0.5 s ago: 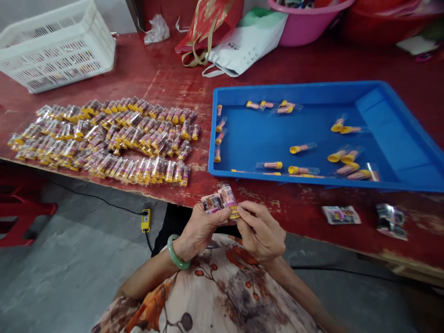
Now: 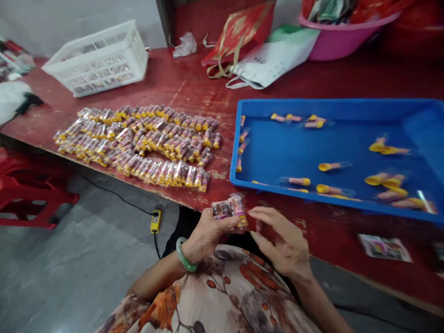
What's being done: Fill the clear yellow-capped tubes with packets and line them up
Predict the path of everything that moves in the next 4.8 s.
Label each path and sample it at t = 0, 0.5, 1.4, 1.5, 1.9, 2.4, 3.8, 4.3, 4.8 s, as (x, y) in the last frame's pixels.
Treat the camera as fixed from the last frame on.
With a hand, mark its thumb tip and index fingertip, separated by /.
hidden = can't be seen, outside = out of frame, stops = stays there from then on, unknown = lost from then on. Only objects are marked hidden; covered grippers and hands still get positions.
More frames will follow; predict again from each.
stack of printed packets: (222, 210) (174, 200) (204, 203) (210, 202) (218, 203) (218, 204) (226, 215) (225, 218) (222, 217)
clear yellow-capped tube: (239, 211) (202, 181) stops
clear yellow-capped tube: (296, 181) (296, 181) (296, 170) (288, 177) (248, 209) (251, 230) (242, 219) (239, 220) (234, 218)
left hand: (242, 218)/(241, 212) (184, 196)/(191, 198) (215, 202)/(214, 200) (221, 202)/(218, 199) (231, 205)/(230, 202) (229, 202)/(229, 201) (249, 230)/(241, 221) (247, 238)/(242, 228) (243, 237)/(238, 229)
right hand: (252, 227)/(248, 215) (193, 172)/(197, 169) (289, 171)/(292, 171) unknown

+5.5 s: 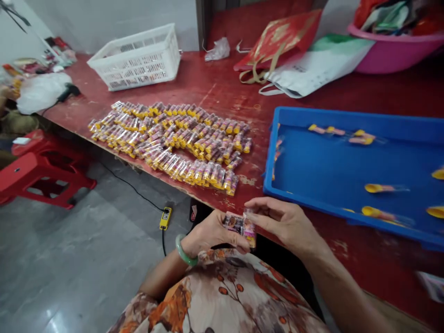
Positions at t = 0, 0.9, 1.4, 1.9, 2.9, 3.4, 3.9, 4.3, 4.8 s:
stack of printed packets: (233, 223) (198, 206) (243, 210) (246, 209) (253, 215) stops
clear yellow-capped tube: (384, 188) (384, 188) (391, 181) (294, 239) (284, 240) (276, 236) (284, 235) (277, 236) (273, 230)
left hand: (257, 245)/(252, 240) (207, 204)/(209, 203) (257, 212)/(254, 208) (264, 211)/(256, 207) (271, 209)/(261, 214) (271, 212)/(261, 212) (273, 217)/(264, 213) (268, 213)/(262, 209) (275, 222)/(265, 216)
right hand: (247, 214)/(244, 208) (249, 147)/(247, 152) (376, 185)/(376, 183) (298, 235)/(294, 230) (289, 248)/(296, 245) (278, 249)/(276, 242) (289, 244)/(298, 241) (282, 246)/(280, 245) (278, 243)/(287, 239)

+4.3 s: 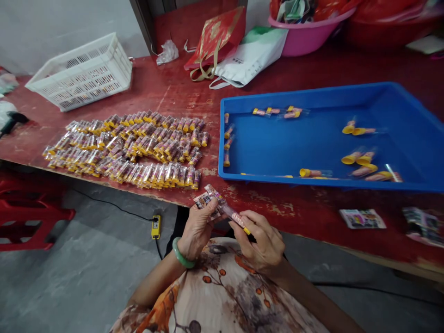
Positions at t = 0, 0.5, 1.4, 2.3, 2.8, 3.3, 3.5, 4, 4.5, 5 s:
stack of printed packets: (205, 202) (206, 204) (214, 213) (166, 221) (134, 213) (155, 211) (175, 205) (197, 196) (220, 200) (221, 201)
clear yellow-capped tube: (234, 216) (227, 212) (225, 213) (158, 224) (113, 180) hidden hidden hidden hidden hidden
clear yellow-capped tube: (229, 142) (229, 142) (229, 142) (229, 142) (229, 142) (229, 142) (229, 142) (258, 163) (240, 207) (250, 206)
left hand: (218, 199)/(217, 196) (223, 206)/(219, 202) (232, 227)/(232, 220) (177, 233)/(187, 228) (135, 204)/(144, 203) (163, 207)/(167, 204) (181, 202)/(185, 200) (209, 198)/(206, 192) (237, 208)/(234, 201) (233, 203)/(231, 197)
right hand: (236, 224)/(231, 223) (231, 223)/(230, 217) (229, 222)/(234, 204) (188, 223)/(183, 201) (133, 172)/(139, 171) (193, 141)/(193, 143) (237, 142)/(229, 141) (249, 170)/(249, 163) (236, 213)/(244, 205) (245, 211)/(249, 204)

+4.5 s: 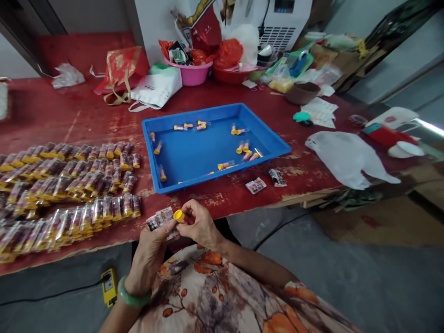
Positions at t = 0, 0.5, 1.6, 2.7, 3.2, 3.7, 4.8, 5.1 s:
stack of printed packets: (161, 221) (163, 222) (156, 221) (156, 215) (153, 217) (152, 219) (154, 223) (150, 224)
clear yellow-capped tube: (180, 218) (188, 213) (186, 226) (186, 216) (184, 220) (188, 222) (181, 225) (180, 225)
left hand: (177, 221)/(175, 216) (172, 218)/(172, 212) (166, 214)/(166, 213) (165, 210)/(166, 210) (166, 212)/(167, 212) (158, 212)/(161, 211) (167, 218)/(169, 220) (167, 221)/(168, 222)
right hand: (178, 226)/(183, 215) (184, 221)/(188, 212) (189, 234)/(193, 224) (188, 222)/(193, 212) (188, 227)/(188, 218) (190, 227)/(190, 223) (185, 232)/(185, 226) (184, 235)/(187, 226)

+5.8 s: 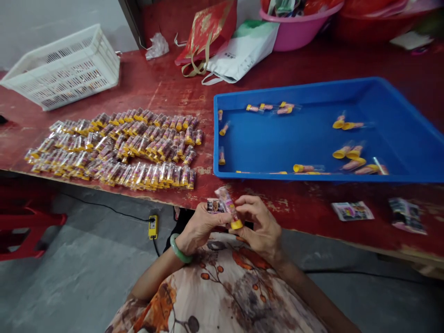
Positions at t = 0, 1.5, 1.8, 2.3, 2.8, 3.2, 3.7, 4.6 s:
stack of printed packets: (216, 205) (202, 215) (204, 216) (185, 222) (131, 221) (143, 226) (167, 214) (184, 201)
clear yellow-capped tube: (230, 208) (216, 217) (218, 217) (203, 222) (135, 179) (125, 173) hidden hidden
clear yellow-capped tube: (225, 129) (225, 129) (225, 129) (225, 129) (225, 129) (225, 129) (225, 129) (205, 209)
left hand: (235, 214)/(232, 212) (218, 226)/(222, 216) (218, 227)/(222, 218) (199, 237)/(204, 229) (135, 211)/(147, 211) (141, 218)/(152, 214) (170, 208)/(177, 208) (195, 201)/(196, 197)
right hand: (233, 222)/(237, 211) (229, 229)/(219, 217) (228, 230)/(219, 218) (210, 216)/(207, 200) (128, 177)/(135, 172) (125, 173)/(132, 169) unknown

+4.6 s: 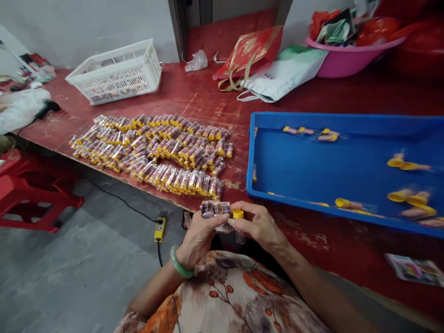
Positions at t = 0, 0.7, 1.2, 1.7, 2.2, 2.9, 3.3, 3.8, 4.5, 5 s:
stack of printed packets: (216, 212) (212, 214) (214, 214) (213, 216) (212, 216) (211, 215) (213, 216) (212, 218) (222, 221) (218, 220)
clear yellow-capped tube: (239, 225) (252, 221) (255, 237) (252, 241) (244, 234) (246, 234) (256, 238) (246, 236) (253, 241) (248, 248)
left hand: (230, 215)/(227, 209) (227, 216)/(223, 209) (227, 215)/(224, 208) (226, 214)/(222, 209) (225, 214)/(223, 211) (219, 211)/(218, 204) (221, 212)/(221, 208) (223, 215)/(223, 212) (231, 218)/(231, 215) (232, 218)/(231, 220)
right hand: (228, 218)/(228, 215) (254, 221)/(249, 213) (255, 239)/(257, 232) (250, 246)/(258, 238) (241, 241)/(250, 237) (245, 239)/(253, 234) (254, 244)/(262, 238) (247, 243)/(253, 238) (242, 234)/(243, 239) (242, 241)/(246, 247)

